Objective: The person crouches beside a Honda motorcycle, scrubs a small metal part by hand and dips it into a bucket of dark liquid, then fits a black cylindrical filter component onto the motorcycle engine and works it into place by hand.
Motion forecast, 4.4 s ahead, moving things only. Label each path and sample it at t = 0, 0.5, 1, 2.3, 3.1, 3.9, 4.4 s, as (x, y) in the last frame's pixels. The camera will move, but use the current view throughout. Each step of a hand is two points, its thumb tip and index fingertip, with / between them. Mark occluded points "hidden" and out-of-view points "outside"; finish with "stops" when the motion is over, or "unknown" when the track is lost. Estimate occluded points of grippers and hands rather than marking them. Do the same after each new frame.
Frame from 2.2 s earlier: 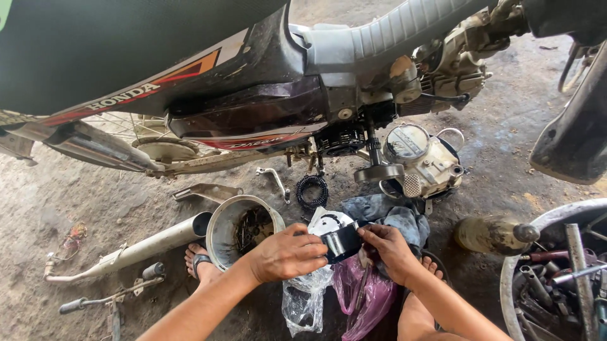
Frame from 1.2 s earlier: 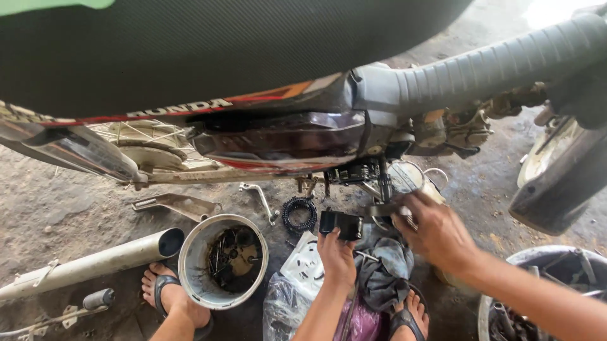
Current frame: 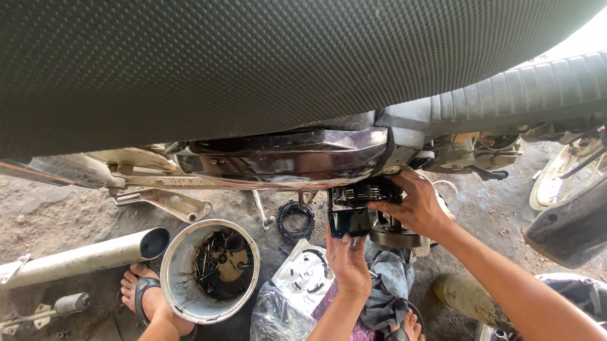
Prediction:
black slotted clutch basket with gear: (365, 193) (366, 197) (362, 198) (360, 208) (356, 204) (357, 198) (356, 196)
round steel clutch drum: (396, 238) (396, 238) (396, 238) (396, 238) (396, 230) (392, 225) (389, 222)
left hand: (345, 236)/(332, 215) (353, 234)/(337, 214) (337, 232)/(340, 220) (360, 223)/(342, 208) (358, 220)/(346, 208) (359, 211)/(347, 198) (358, 209)/(343, 194)
right hand: (371, 207)/(379, 180) (371, 202)/(379, 178) (369, 209)/(375, 177) (371, 225)/(371, 187) (414, 238)/(413, 214) (408, 230)/(408, 211) (411, 227)/(409, 209)

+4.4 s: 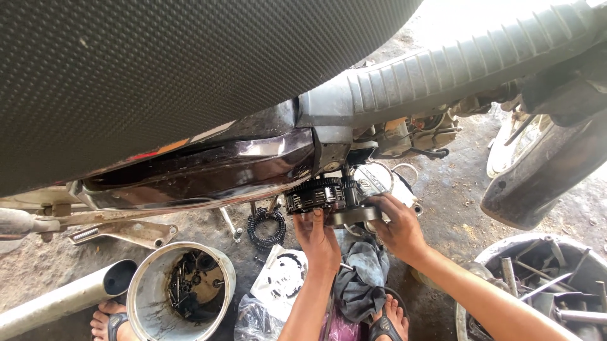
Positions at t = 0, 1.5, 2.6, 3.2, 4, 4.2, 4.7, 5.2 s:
right hand: (374, 217)/(369, 200) (375, 214)/(376, 203) (369, 183)/(361, 181) (323, 211)/(323, 174) (321, 212)/(317, 183) (320, 212)/(320, 180) (321, 211)/(319, 180) (322, 212)/(326, 187)

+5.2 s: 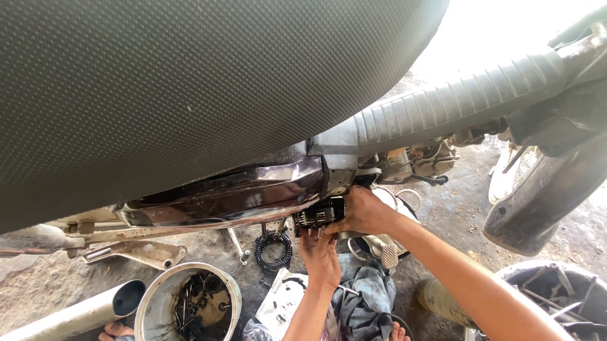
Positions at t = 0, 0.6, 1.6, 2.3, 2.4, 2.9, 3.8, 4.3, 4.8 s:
left hand: (330, 230)/(314, 216) (327, 229)/(313, 217) (326, 229)/(312, 217) (315, 230)/(312, 221) (316, 230)/(312, 222) (316, 230)/(310, 221) (315, 229)/(312, 221) (313, 232)/(309, 220) (323, 238)/(312, 228)
right hand: (326, 235)/(330, 211) (324, 233)/(323, 203) (324, 233)/(323, 207) (342, 228)/(326, 224) (342, 229)/(328, 226) (329, 232)/(326, 208) (329, 229)/(324, 202) (331, 231)/(332, 212) (333, 229)/(332, 201)

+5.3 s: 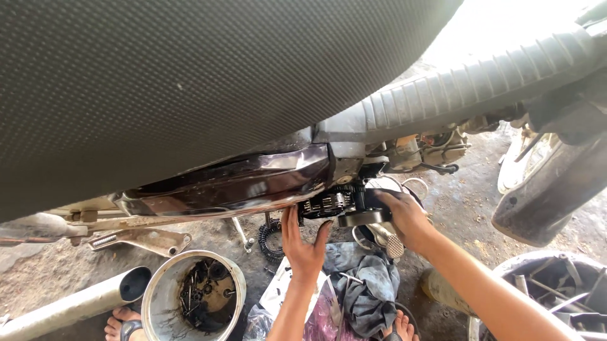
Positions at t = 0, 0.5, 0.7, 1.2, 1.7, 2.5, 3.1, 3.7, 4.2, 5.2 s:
left hand: (325, 222)/(294, 206) (323, 212)/(296, 194) (324, 213)/(299, 190) (327, 216)/(313, 190) (327, 214)/(314, 185) (327, 214)/(312, 187) (325, 216)/(317, 190) (328, 216)/(320, 190) (331, 219)/(315, 190) (327, 217)/(311, 189)
right hand: (379, 190)/(371, 196) (363, 184)/(363, 188) (368, 184)/(366, 190) (338, 217)/(351, 183) (337, 216)/(343, 190) (334, 217)/(335, 196) (332, 217)/(334, 197) (343, 216)/(344, 188) (372, 182)/(365, 187) (348, 198)/(359, 176)

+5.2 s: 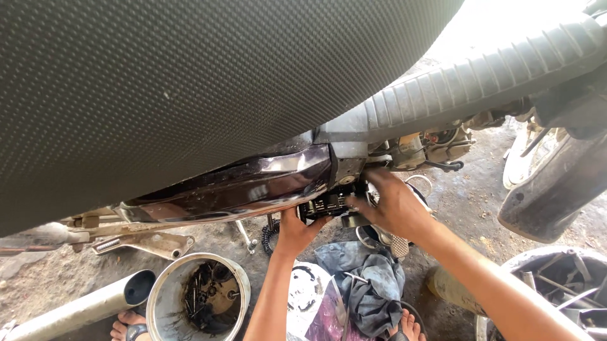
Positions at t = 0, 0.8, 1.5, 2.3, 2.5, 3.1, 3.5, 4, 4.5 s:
right hand: (351, 199)/(362, 176) (337, 221)/(334, 195) (338, 217)/(338, 190) (341, 216)/(339, 186) (343, 216)/(341, 187) (341, 215)/(343, 191) (340, 215)/(338, 191) (338, 214)/(335, 195) (338, 215)/(336, 187)

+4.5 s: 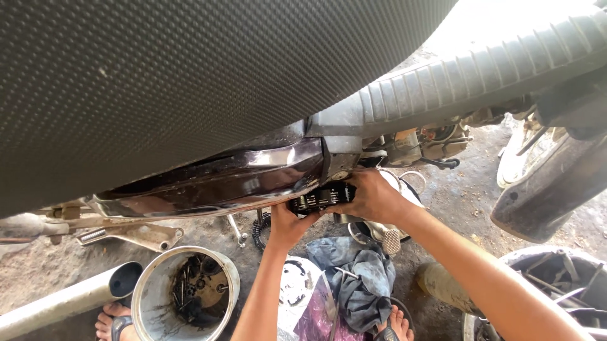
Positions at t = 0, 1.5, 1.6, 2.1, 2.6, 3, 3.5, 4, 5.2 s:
left hand: (323, 212)/(310, 187) (320, 213)/(307, 187) (321, 211)/(308, 187) (322, 212)/(312, 189) (323, 214)/(313, 189) (323, 212)/(313, 187) (325, 214)/(315, 190) (315, 216)/(299, 192) (308, 213)/(286, 192)
right hand: (330, 212)/(328, 184) (331, 213)/(336, 185) (332, 214)/(338, 183) (330, 211)/(332, 183) (331, 211)/(334, 182) (331, 211)/(339, 184) (333, 214)/(331, 184) (332, 215)/(336, 186) (334, 213)/(343, 185)

